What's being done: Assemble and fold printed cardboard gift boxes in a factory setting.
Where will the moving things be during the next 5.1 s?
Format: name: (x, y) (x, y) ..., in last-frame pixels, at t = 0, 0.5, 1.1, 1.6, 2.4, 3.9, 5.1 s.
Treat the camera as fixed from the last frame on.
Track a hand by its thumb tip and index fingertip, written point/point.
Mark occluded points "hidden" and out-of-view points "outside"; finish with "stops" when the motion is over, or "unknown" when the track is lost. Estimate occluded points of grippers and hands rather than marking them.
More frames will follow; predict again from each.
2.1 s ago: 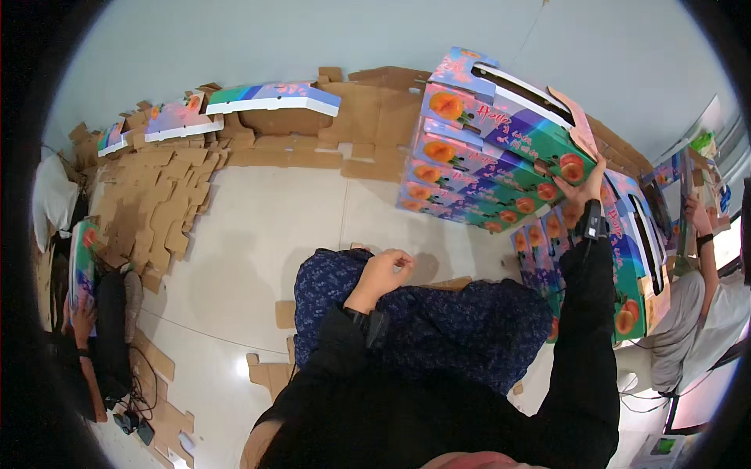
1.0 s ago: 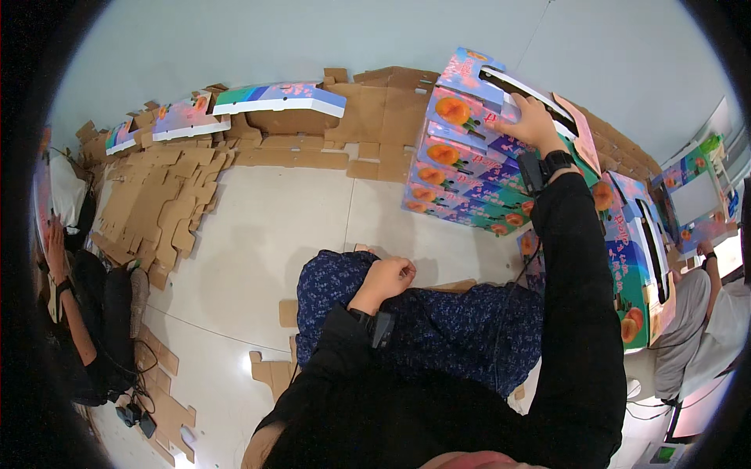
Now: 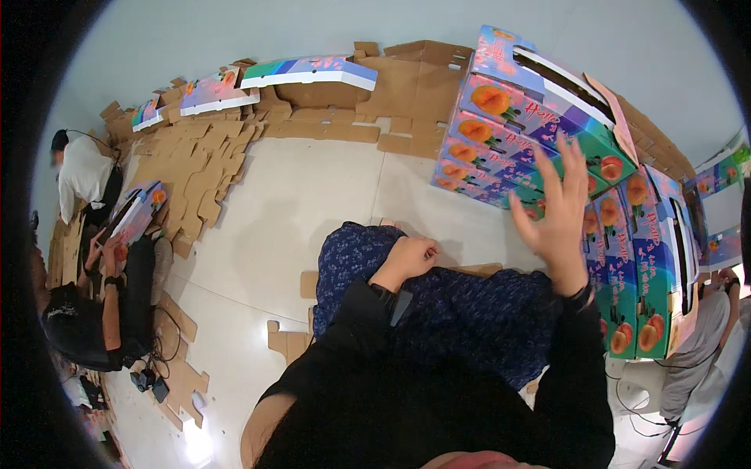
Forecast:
right hand: (524, 194)/(541, 148) (490, 239)/(498, 244) (477, 247)/(491, 258) (468, 255)/(485, 268) (486, 244)/(495, 259) (500, 240)/(505, 255) (553, 197)/(579, 186)

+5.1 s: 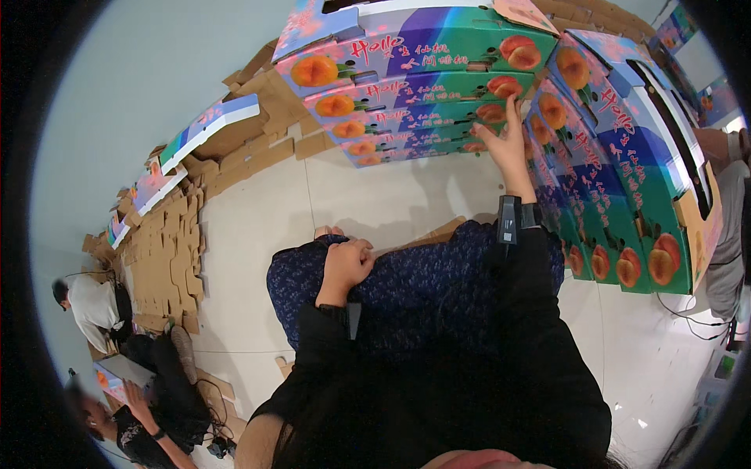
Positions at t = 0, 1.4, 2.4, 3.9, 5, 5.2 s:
peach-print cardboard gift box: (124, 380) (124, 380) (221, 293) (242, 324) (174, 385) (172, 382)
left hand: (371, 256)/(369, 250) (372, 256)/(368, 251) (257, 305)/(224, 290) (344, 326)/(305, 280) (359, 320)/(330, 280) (361, 319)/(332, 279)
right hand: (476, 123)/(507, 94) (437, 165)/(439, 127) (458, 196)/(456, 193) (372, 307)/(353, 261) (337, 191)/(332, 161) (343, 184)/(339, 166)

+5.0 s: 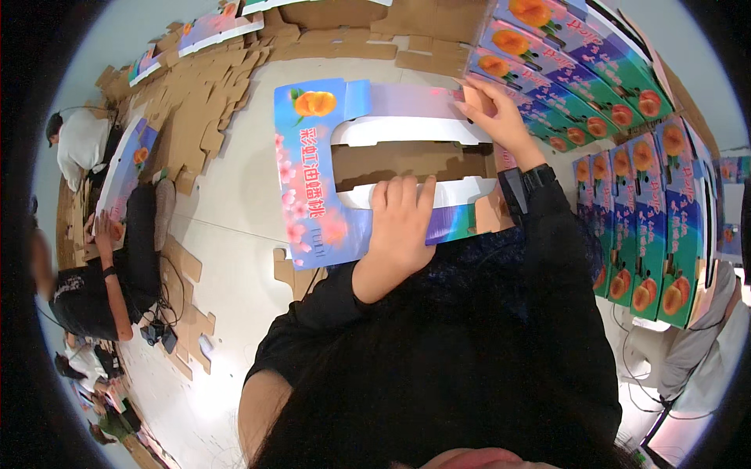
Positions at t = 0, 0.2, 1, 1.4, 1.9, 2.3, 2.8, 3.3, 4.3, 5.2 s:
peach-print cardboard gift box: (401, 162) (400, 162) (407, 158) (404, 151) (408, 149) (419, 137) (535, 71) (629, 21) (613, 18) (615, 19)
left hand: (430, 235)/(433, 180) (432, 235)/(436, 179) (433, 226)/(428, 171) (428, 232)/(422, 166) (422, 234)/(412, 167) (431, 234)/(415, 165) (428, 271)/(391, 278) (421, 178)/(416, 172) stops
right hand: (465, 107)/(472, 81) (471, 105)/(476, 89) (504, 112)/(508, 86) (515, 194)/(507, 178) (519, 190)/(516, 180) (518, 192)/(529, 176) (672, 193)/(656, 157) (712, 84)/(696, 83) outside outside

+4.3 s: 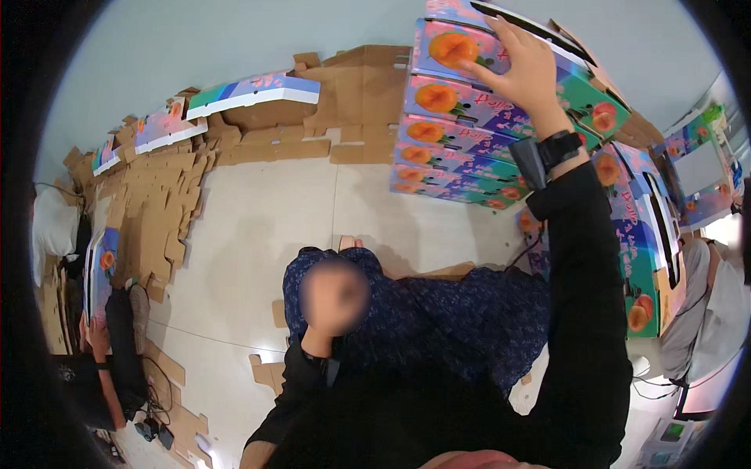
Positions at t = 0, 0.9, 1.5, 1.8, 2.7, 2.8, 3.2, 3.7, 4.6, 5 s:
peach-print cardboard gift box: (522, 70) (525, 71) (514, 60) (514, 63) (505, 73) (516, 70) (510, 68) (515, 71) (568, 107) (568, 107)
right hand: (473, 56)/(491, 21) (474, 40)/(489, 28) (591, 84)/(600, 75) (581, 87)/(592, 82) (542, 20)/(548, 34) (546, 27)/(549, 32) (547, 15)/(553, 30) outside/(474, 3) (507, 199)/(514, 203) (515, 215)/(509, 221)

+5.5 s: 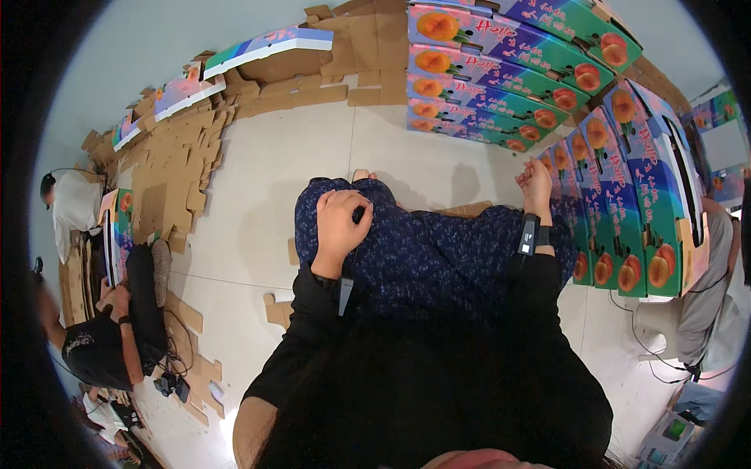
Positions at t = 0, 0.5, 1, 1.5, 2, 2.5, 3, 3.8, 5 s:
left hand: (369, 206)/(366, 206) (369, 206)/(365, 206) (368, 206)/(365, 206) (369, 206)/(365, 206) (368, 205)/(364, 206) (369, 206)/(364, 206) (368, 206)/(366, 206) (369, 207)/(365, 206) (301, 206)/(282, 195)
right hand: (533, 158)/(526, 163) (530, 157)/(522, 163) (532, 157)/(524, 163) (534, 154)/(525, 164) (552, 153)/(531, 164) (559, 155)/(536, 163) (558, 152)/(537, 165) (551, 153)/(532, 166) (515, 160)/(515, 168)

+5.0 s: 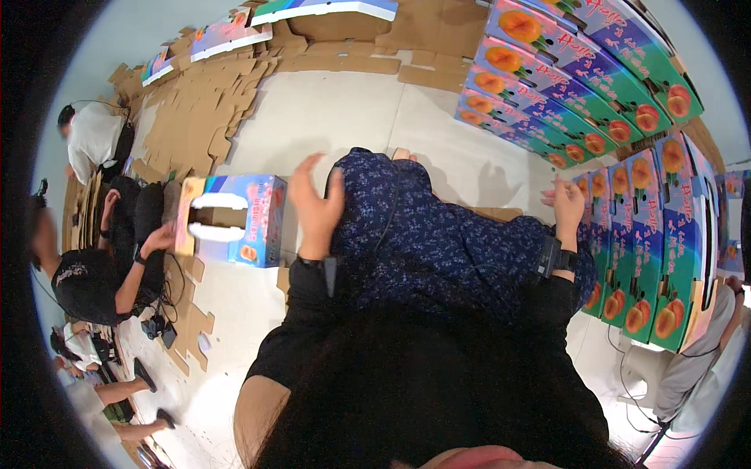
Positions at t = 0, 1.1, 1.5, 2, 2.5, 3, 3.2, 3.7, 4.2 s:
peach-print cardboard gift box: (230, 219) (223, 140) (346, 75) (466, 113) (508, 176) (649, 168) hidden (714, 259) (716, 255)
left hand: (334, 175)/(316, 160) (291, 181)/(251, 172) (318, 200)/(320, 173) (336, 191)/(343, 181) (349, 185)/(320, 174) (342, 165)/(327, 139) (360, 171)/(359, 159) (377, 181)/(380, 178) (379, 183)/(381, 179)
right hand: (556, 176)/(552, 183) (507, 156)/(509, 152) (569, 103)/(540, 63) (699, 206)/(630, 90) (612, 287)/(633, 207) (651, 352)/(665, 333) (680, 404)/(691, 388) (708, 365)/(715, 360) (707, 340)/(718, 339)

